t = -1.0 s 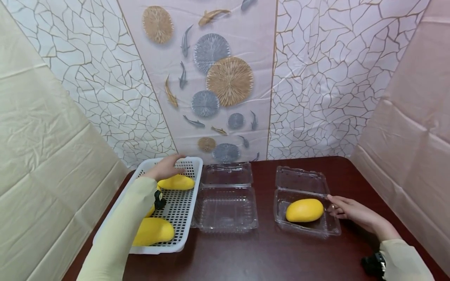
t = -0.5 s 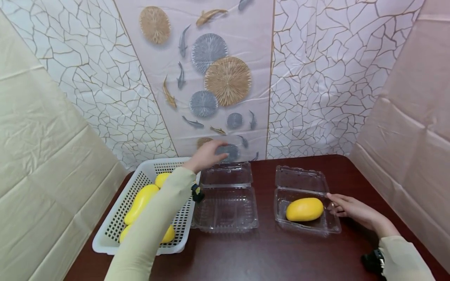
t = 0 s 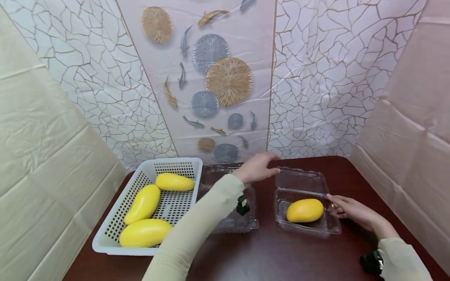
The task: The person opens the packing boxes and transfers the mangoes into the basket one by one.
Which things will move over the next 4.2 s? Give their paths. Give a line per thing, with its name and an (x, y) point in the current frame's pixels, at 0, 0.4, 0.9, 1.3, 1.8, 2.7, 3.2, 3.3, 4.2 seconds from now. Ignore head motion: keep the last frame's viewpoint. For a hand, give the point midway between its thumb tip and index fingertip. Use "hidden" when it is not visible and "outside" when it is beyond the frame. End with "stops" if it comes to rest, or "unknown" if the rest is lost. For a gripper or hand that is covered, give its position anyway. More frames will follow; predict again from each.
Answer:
yellow mango: (304, 210) (304, 210) (306, 209) (310, 213) (309, 207) (308, 193) (291, 182) (284, 178) (203, 163)
left hand: (284, 164) (304, 191) (318, 208) (320, 214) (318, 208) (316, 194) (299, 184) (292, 179) (213, 164)

